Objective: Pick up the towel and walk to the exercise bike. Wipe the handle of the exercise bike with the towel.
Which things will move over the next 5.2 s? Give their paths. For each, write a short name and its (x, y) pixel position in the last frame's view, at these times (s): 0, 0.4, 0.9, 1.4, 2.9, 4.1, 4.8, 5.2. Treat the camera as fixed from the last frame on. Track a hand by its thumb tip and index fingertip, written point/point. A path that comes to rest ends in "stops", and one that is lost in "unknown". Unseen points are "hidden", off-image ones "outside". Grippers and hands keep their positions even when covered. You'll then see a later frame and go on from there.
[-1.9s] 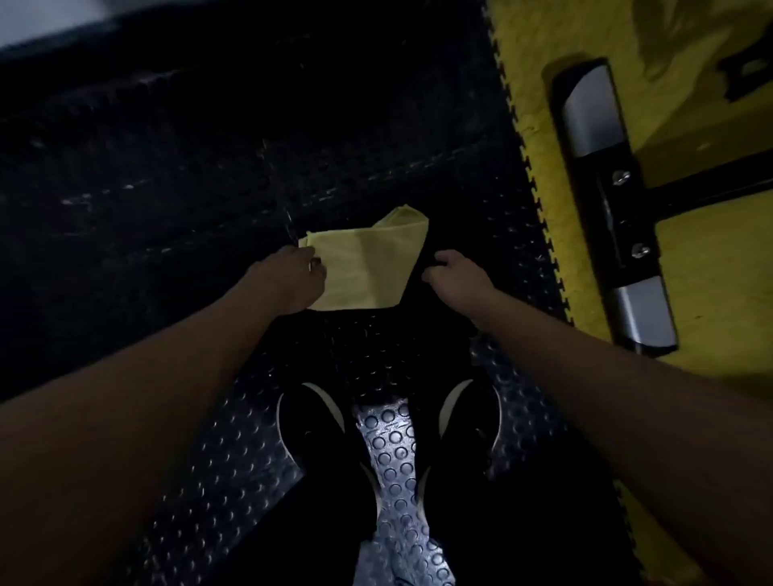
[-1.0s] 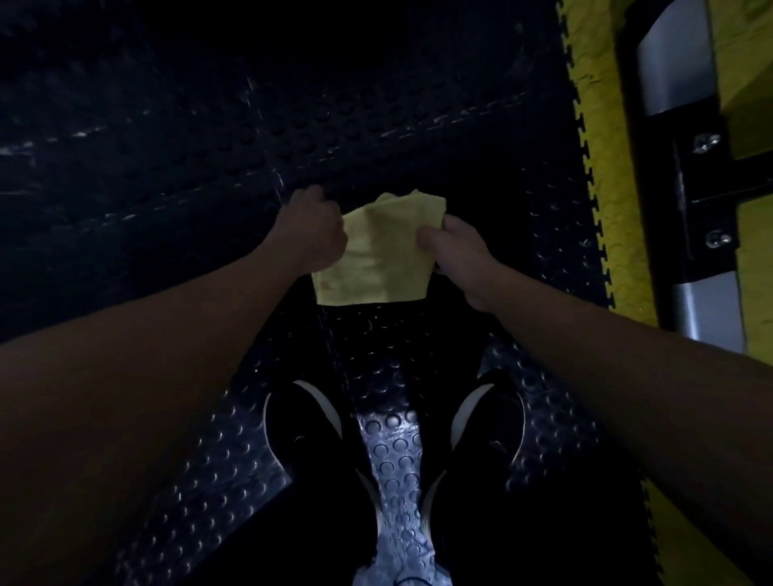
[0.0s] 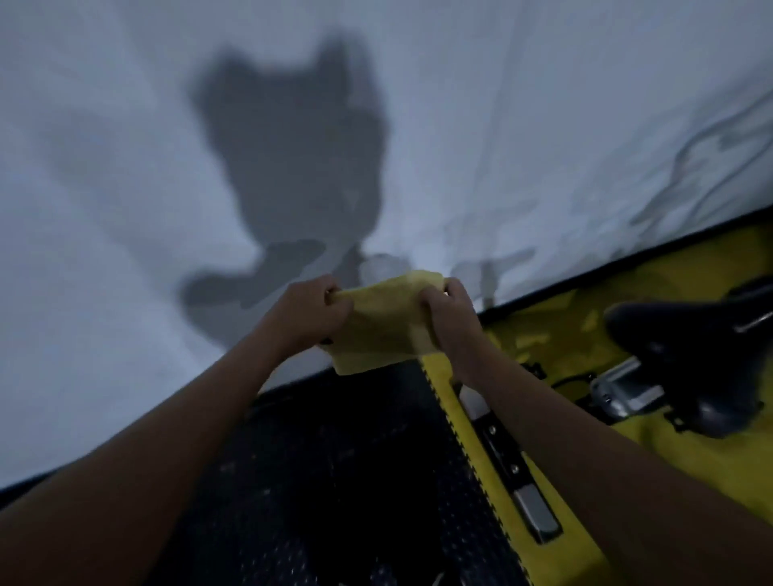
yellow towel: (384, 323) (586, 122) outside hidden outside outside outside outside
left hand: (348, 300)/(339, 310) (578, 34)/(534, 91) outside unknown
right hand: (425, 291)/(429, 298) outside unknown

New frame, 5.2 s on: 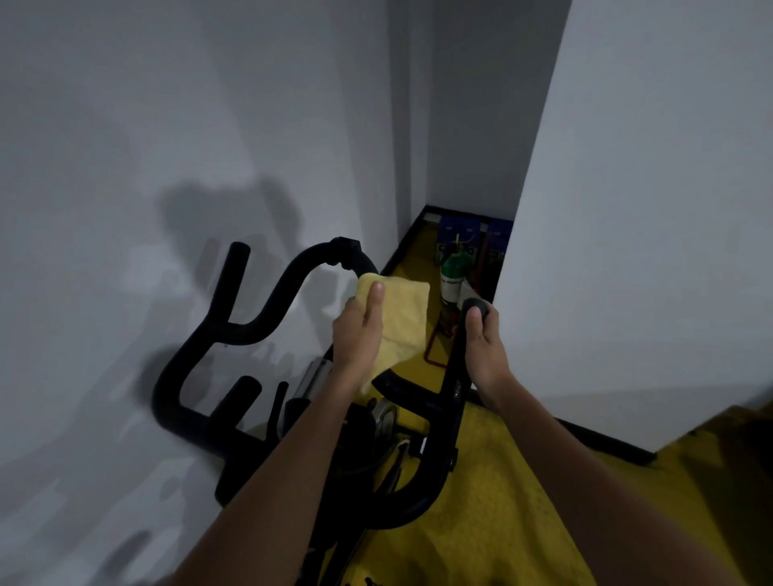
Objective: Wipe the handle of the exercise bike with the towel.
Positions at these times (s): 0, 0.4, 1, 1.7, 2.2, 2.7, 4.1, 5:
yellow towel: (396, 323) (394, 319) (389, 291) (366, 265) (355, 265) (319, 278) stops
left hand: (377, 284)/(376, 313) (395, 302)/(365, 304) (385, 256)/(373, 244) (350, 230)/(336, 240) (349, 231)/(357, 226) (303, 238)/(300, 258) (319, 231)/(316, 256) (335, 224)/(329, 261)
right hand: (473, 306)/(477, 301) (479, 319)/(482, 308) (470, 311)/(477, 300) (460, 316)/(477, 293) (457, 315)/(475, 294) (428, 327)/(431, 306) (361, 305)/(386, 291) (370, 305)/(385, 291)

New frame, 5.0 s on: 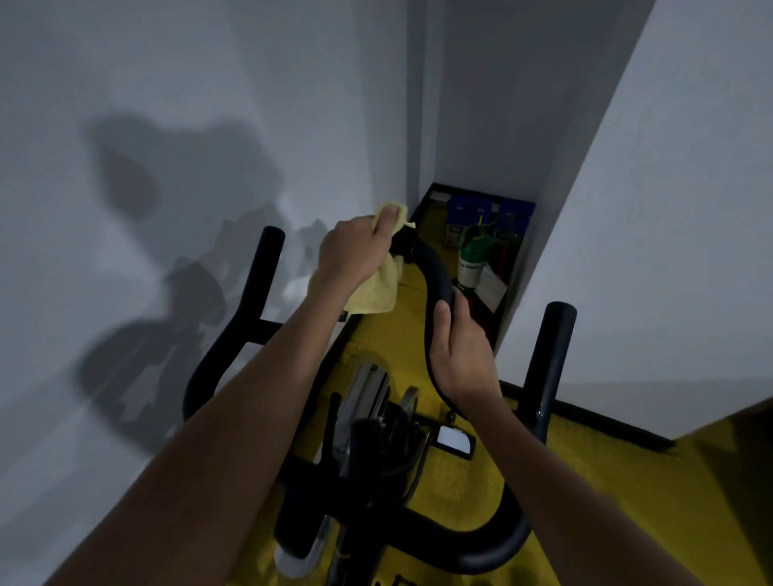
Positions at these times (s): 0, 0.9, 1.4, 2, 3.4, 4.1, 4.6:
yellow towel: (377, 273) (336, 308) (351, 283) (359, 241) (506, 260) (475, 248) (466, 247)
left hand: (394, 207)/(383, 250) (318, 261)/(325, 301) (337, 233)/(342, 264) (332, 169)/(331, 184) (455, 247)/(462, 228) (469, 191)/(465, 158) (464, 178)/(437, 173)
right hand: (441, 304)/(450, 286) (437, 302)/(444, 285) (439, 301)/(445, 287) (389, 281)/(411, 247) (539, 116)/(529, 139) (564, 182)/(461, 242) (519, 204)/(501, 204)

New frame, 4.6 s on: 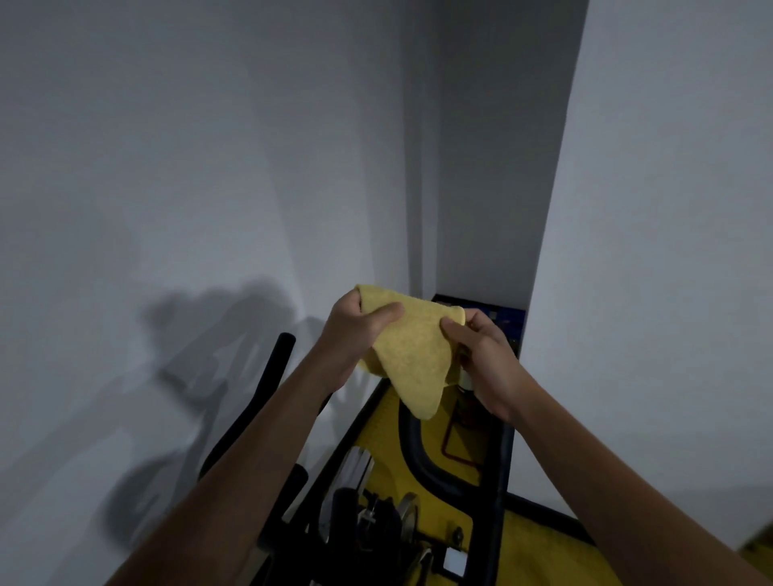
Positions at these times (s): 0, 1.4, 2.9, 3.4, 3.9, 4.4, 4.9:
yellow towel: (414, 347) (427, 339) (444, 393) (406, 391) (415, 436) (395, 396) (415, 452)
left hand: (405, 304)/(395, 300) (424, 298)/(438, 297) (401, 332)/(401, 321) (396, 336)/(401, 340) (406, 339)/(407, 336) (413, 340)/(402, 337) (419, 349)/(405, 338)
right hand: (445, 319)/(440, 319) (455, 303)/(425, 328) (464, 367)/(434, 375) (395, 377)/(425, 371) (396, 458)/(432, 437) (390, 376)/(397, 382) (398, 470)/(429, 438)

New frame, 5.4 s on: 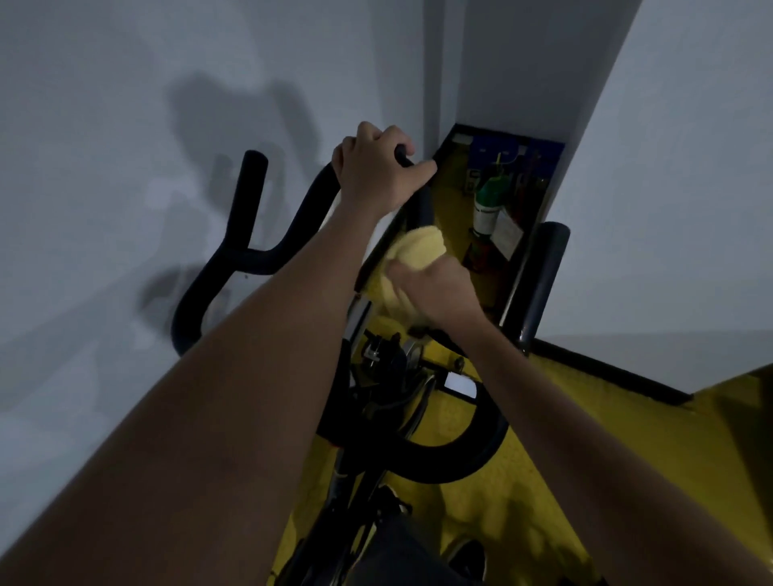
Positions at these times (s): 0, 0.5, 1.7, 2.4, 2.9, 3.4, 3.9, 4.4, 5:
yellow towel: (411, 266) (405, 283) (421, 306) (426, 306) (441, 346) (474, 325) (555, 289) (494, 387) (499, 315)
left hand: (429, 162)/(412, 152) (423, 163)/(405, 149) (460, 208)/(455, 225) (447, 223)/(443, 237) (444, 220)/(439, 234) (448, 222)/(443, 235) (448, 225)/(441, 237) (444, 220)/(440, 234) (438, 215)/(436, 228)
right hand: (385, 260)/(413, 268) (382, 262)/(383, 264) (389, 311)/(412, 314) (399, 323)/(431, 308) (387, 320)/(432, 329) (481, 301)/(470, 294) (526, 253)/(606, 251) (487, 357)/(480, 374) (499, 258)/(519, 283)

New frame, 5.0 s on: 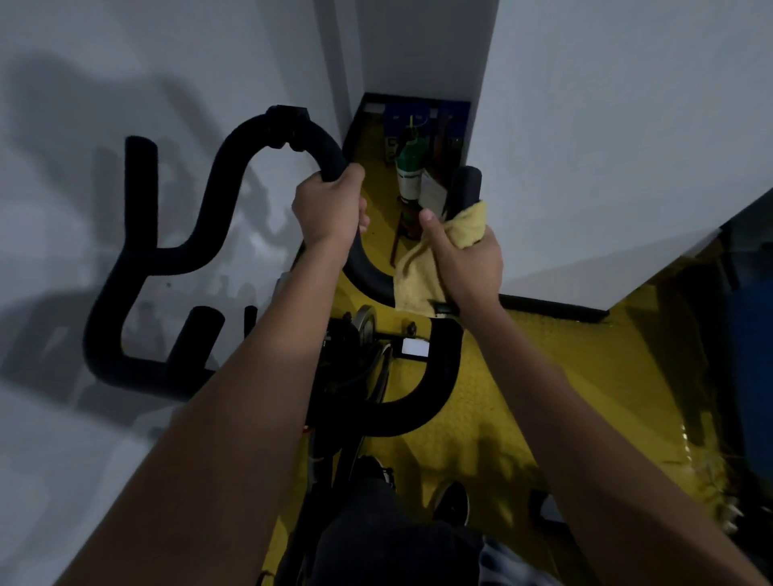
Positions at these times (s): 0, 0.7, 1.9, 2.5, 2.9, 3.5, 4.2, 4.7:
yellow towel: (432, 266) (422, 369) (424, 351) (434, 309) (442, 300) (437, 340) (435, 307) (431, 318)
left hand: (356, 177)/(357, 190) (355, 223)/(341, 143) (398, 221)/(366, 253) (401, 222)/(372, 252) (406, 217)/(380, 249) (396, 224)/(381, 252) (405, 226)/(383, 252) (397, 219)/(372, 251)
right hand: (422, 209)/(446, 233) (428, 317)/(443, 325) (449, 290)/(451, 312) (436, 264)/(433, 300) (433, 252)/(456, 269) (435, 290)/(431, 309) (434, 260)/(433, 290) (438, 259)/(452, 277)

